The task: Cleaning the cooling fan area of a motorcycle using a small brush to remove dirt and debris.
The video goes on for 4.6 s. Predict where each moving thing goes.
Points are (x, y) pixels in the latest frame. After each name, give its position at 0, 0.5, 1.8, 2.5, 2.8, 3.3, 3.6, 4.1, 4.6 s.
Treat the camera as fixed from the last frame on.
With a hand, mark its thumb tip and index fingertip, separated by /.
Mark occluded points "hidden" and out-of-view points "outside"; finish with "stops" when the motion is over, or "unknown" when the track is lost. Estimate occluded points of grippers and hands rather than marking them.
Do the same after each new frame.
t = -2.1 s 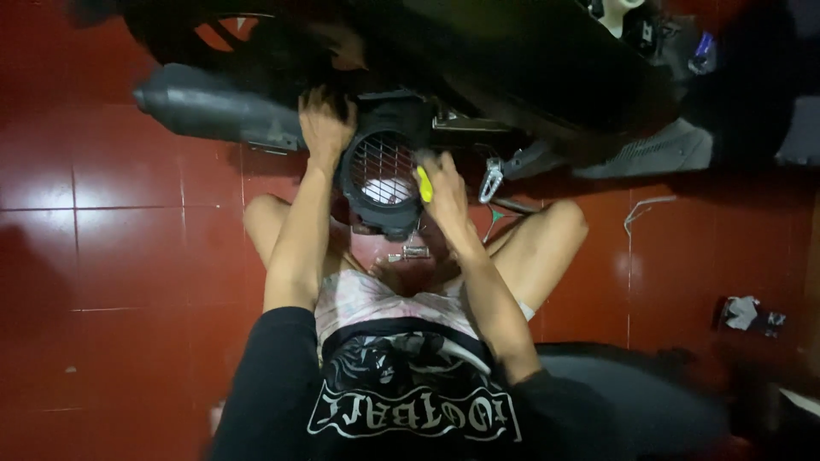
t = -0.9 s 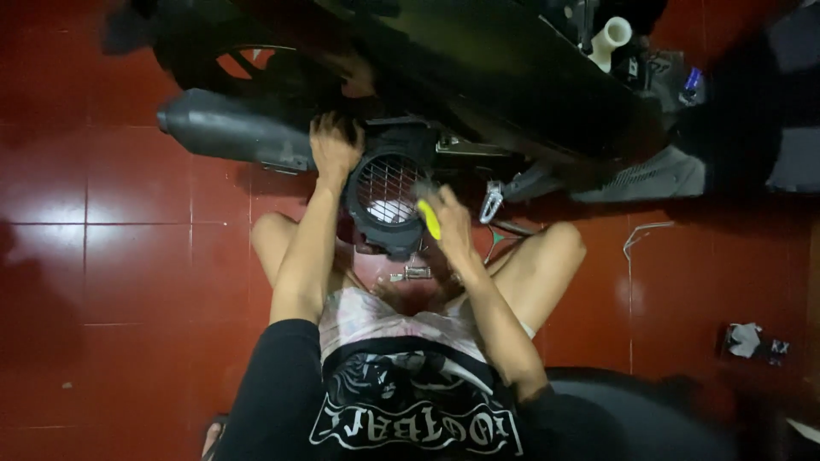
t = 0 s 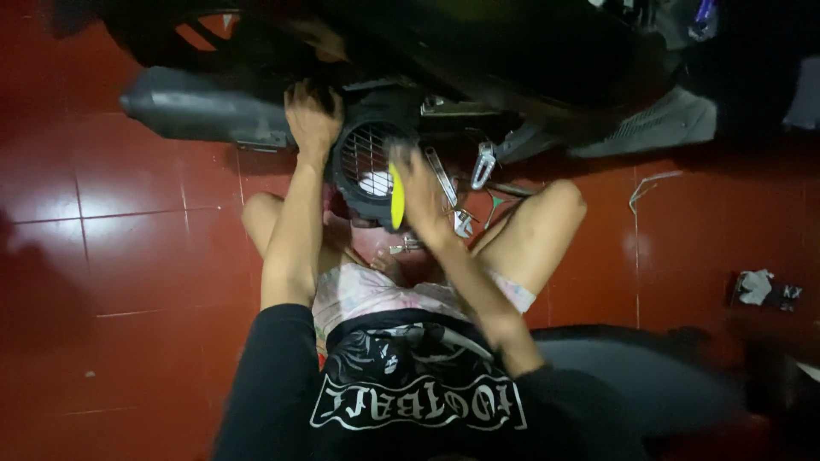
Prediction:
small yellow-handled brush: (397, 187) (385, 183) (377, 176) (404, 198) (425, 197) (385, 178) (400, 186) (404, 168) (388, 154)
right hand: (393, 165)/(396, 171) (397, 174)/(391, 164) (365, 162)/(371, 162) (380, 184)/(383, 181) (403, 186)/(412, 165) (367, 164)/(374, 153) (385, 173)/(393, 162) (385, 157)/(393, 149) (373, 155)/(381, 139)

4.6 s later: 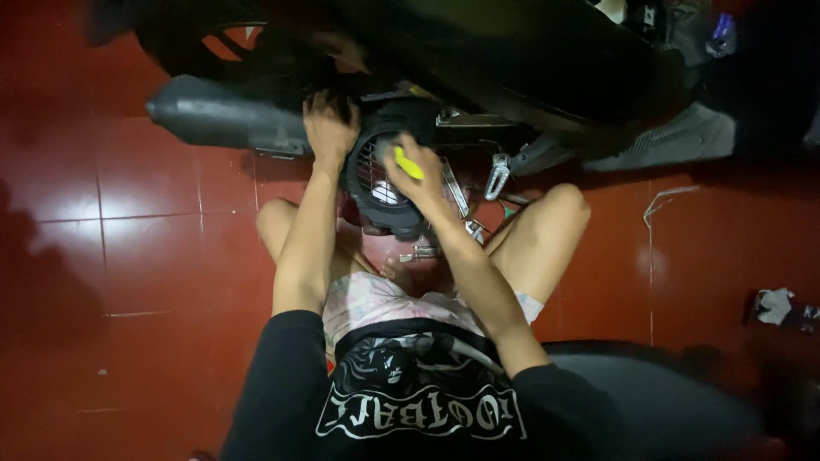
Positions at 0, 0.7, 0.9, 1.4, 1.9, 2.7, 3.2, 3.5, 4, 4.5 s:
small yellow-handled brush: (404, 161) (428, 159) (392, 178) (407, 207) (425, 223) (384, 174) (374, 204) (407, 192) (434, 183) (415, 182)
right hand: (388, 162)/(397, 147) (422, 168)/(432, 164) (385, 161)/(394, 162) (398, 190)/(407, 174) (420, 193)/(419, 197) (372, 169)/(382, 170) (376, 180)/(376, 201) (403, 196)/(413, 183) (422, 183)/(432, 163) (402, 175)/(408, 162)

